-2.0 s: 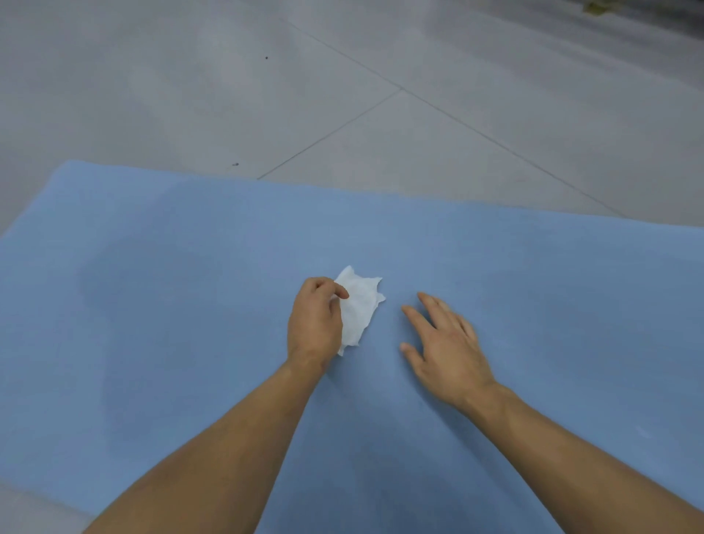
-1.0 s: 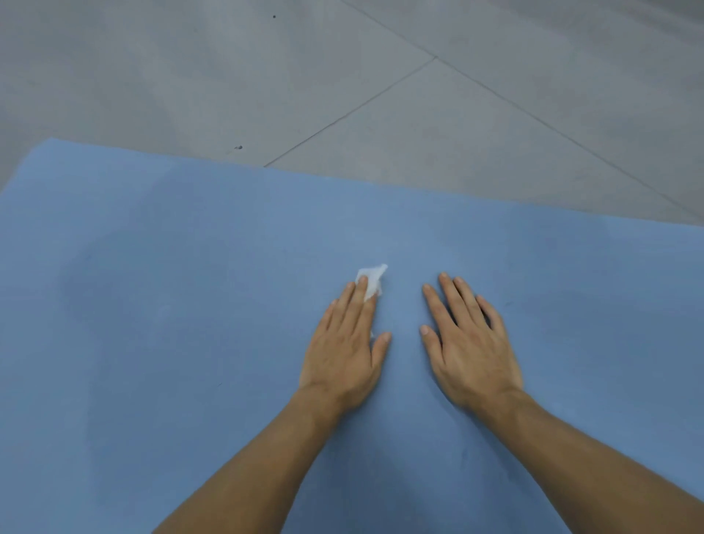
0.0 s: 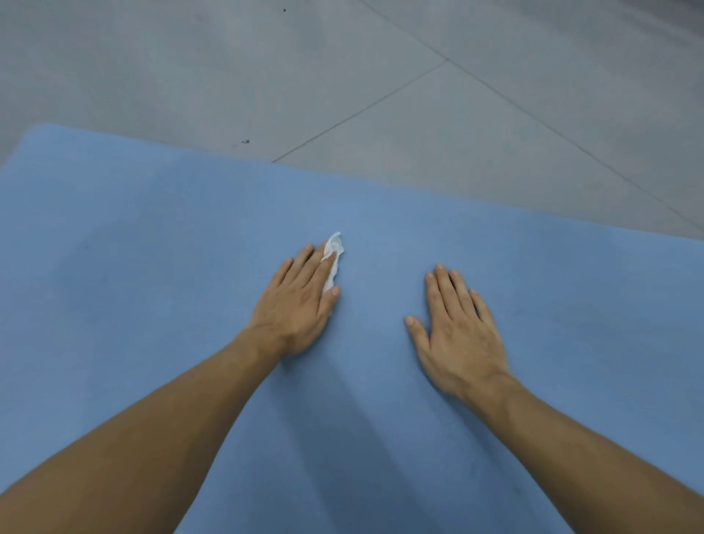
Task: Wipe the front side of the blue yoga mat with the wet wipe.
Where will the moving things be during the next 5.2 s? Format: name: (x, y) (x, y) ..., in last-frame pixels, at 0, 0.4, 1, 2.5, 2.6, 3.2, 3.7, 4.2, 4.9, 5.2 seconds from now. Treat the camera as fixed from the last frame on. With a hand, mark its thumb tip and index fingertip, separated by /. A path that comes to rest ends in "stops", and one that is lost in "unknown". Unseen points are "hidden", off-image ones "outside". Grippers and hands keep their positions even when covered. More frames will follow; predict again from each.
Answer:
white wet wipe: (328, 262) (235, 263) (142, 234) (130, 211) (112, 218) (124, 251) (204, 241) (112, 247) (153, 233) (140, 230)
left hand: (331, 285)/(327, 249) (240, 278)/(232, 245) (145, 244)/(138, 218) (116, 238)/(119, 214) (111, 245)/(112, 224) (108, 276)/(103, 249) (198, 274)/(206, 246) (67, 271)/(66, 250) (172, 265)/(169, 233) (167, 258)/(161, 225)
right hand: (415, 313)/(435, 272) (304, 287)/(324, 245) (237, 254)/(259, 215) (232, 255)/(258, 215) stops

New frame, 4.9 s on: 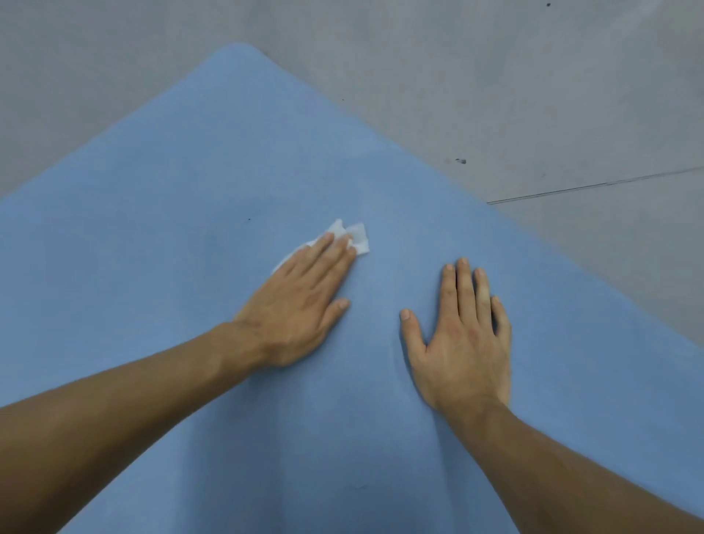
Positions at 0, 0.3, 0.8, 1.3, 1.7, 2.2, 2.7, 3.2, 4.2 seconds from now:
white wet wipe: (333, 242) (321, 233) (217, 193) (215, 181) (320, 227) (267, 216) (277, 208) (289, 245) (261, 246)
left hand: (343, 294)/(346, 246) (340, 283)/(341, 231) (258, 220)/(225, 178) (210, 200)/(205, 179) (324, 265)/(335, 223) (264, 229)/(239, 182) (285, 228)/(285, 195) (279, 266)/(280, 224) (244, 272)/(245, 227)

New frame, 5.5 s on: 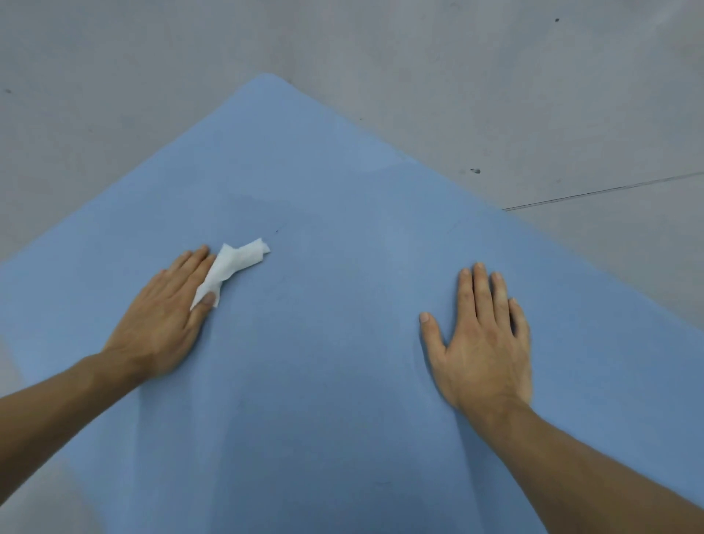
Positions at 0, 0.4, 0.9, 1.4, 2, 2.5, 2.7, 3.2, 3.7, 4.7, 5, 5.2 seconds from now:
white wet wipe: (227, 266) (335, 316) (198, 314) (247, 346) (117, 277) (226, 298) (153, 262) (191, 280) (17, 280) (11, 297) (73, 320) (150, 342)
left hand: (212, 292)/(212, 254) (334, 345)/(349, 298) (184, 335)/(188, 284) (246, 387)/(245, 334) (93, 306)/(79, 272) (221, 328)/(231, 285) (155, 289)/(154, 255) (201, 309)/(212, 269) (47, 293)/(39, 272) (39, 318)/(29, 289) (93, 346)/(91, 306) (166, 377)/(175, 329)
right hand: (431, 313)/(472, 271) (430, 316)/(470, 275) (283, 356)/(301, 301) (269, 302)/(284, 261) stops

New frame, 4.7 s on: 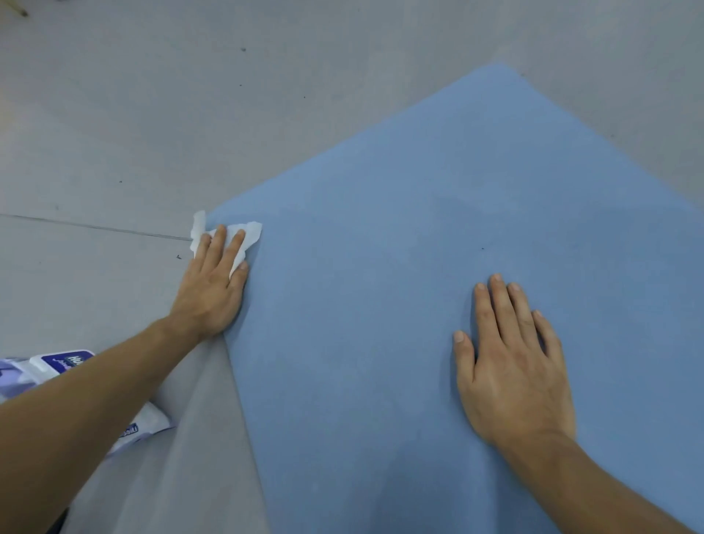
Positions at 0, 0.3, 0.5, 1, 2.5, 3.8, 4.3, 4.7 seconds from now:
white wet wipe: (223, 239) (274, 280) (337, 327) (264, 263) (381, 435) (292, 344) outside (323, 384)
left hand: (238, 264)/(235, 235) (286, 312)/(287, 271) (343, 369)/(360, 323) (278, 286)/(279, 253) (387, 496)/(408, 436) (306, 381)/(314, 334) outside (333, 427)/(349, 378)

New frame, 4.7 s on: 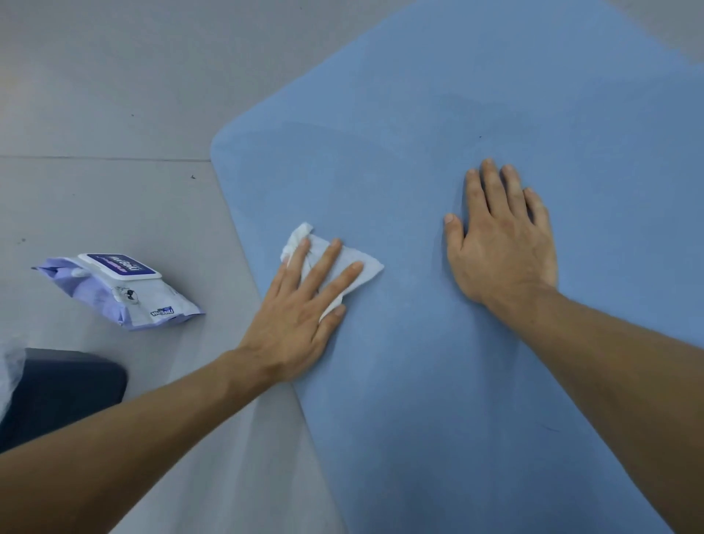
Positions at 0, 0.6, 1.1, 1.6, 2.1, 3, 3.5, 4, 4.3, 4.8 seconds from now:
white wet wipe: (328, 268) (382, 338) (351, 218) (336, 199) (315, 152) (345, 137) (335, 97) (348, 100) (361, 65) (342, 101)
left hand: (338, 302)/(351, 264) (379, 385)/(409, 344) (371, 250)/(381, 215) (349, 226)/(360, 193) (333, 169)/(338, 137) (361, 159)/(374, 129) (355, 108)/(359, 78) (361, 115)/(372, 83) (387, 68)/(390, 42) (352, 126)/(365, 94)
right hand: (456, 214)/(482, 170) (457, 214)/(481, 168) (456, 214)/(481, 171) (453, 212)/(470, 172) (433, 200)/(450, 158) (391, 156)/(414, 112) stops

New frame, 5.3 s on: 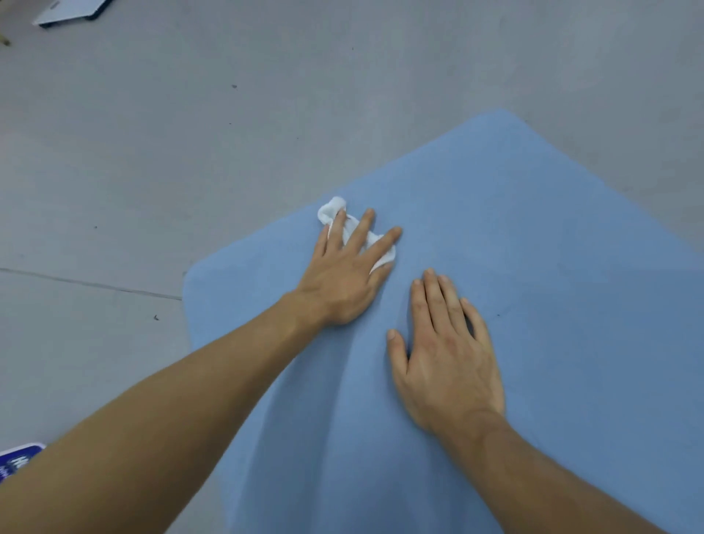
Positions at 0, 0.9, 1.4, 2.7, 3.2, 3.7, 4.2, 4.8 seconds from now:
white wet wipe: (356, 232) (328, 252) (274, 238) (377, 235) (356, 290) (358, 289) (376, 285) (567, 398)
left hand: (386, 262)/(394, 228) (352, 281)/(364, 246) (307, 250)/(311, 221) (393, 266)/(411, 232) (377, 320)/(396, 281) (377, 318)/(394, 279) (406, 315)/(405, 274) (593, 449)/(612, 401)
right hand: (397, 328)/(421, 278) (396, 329)/(421, 279) (395, 328)/(421, 279) (396, 329)/(422, 279) (397, 330)/(419, 280) (600, 406)/(602, 342) outside outside

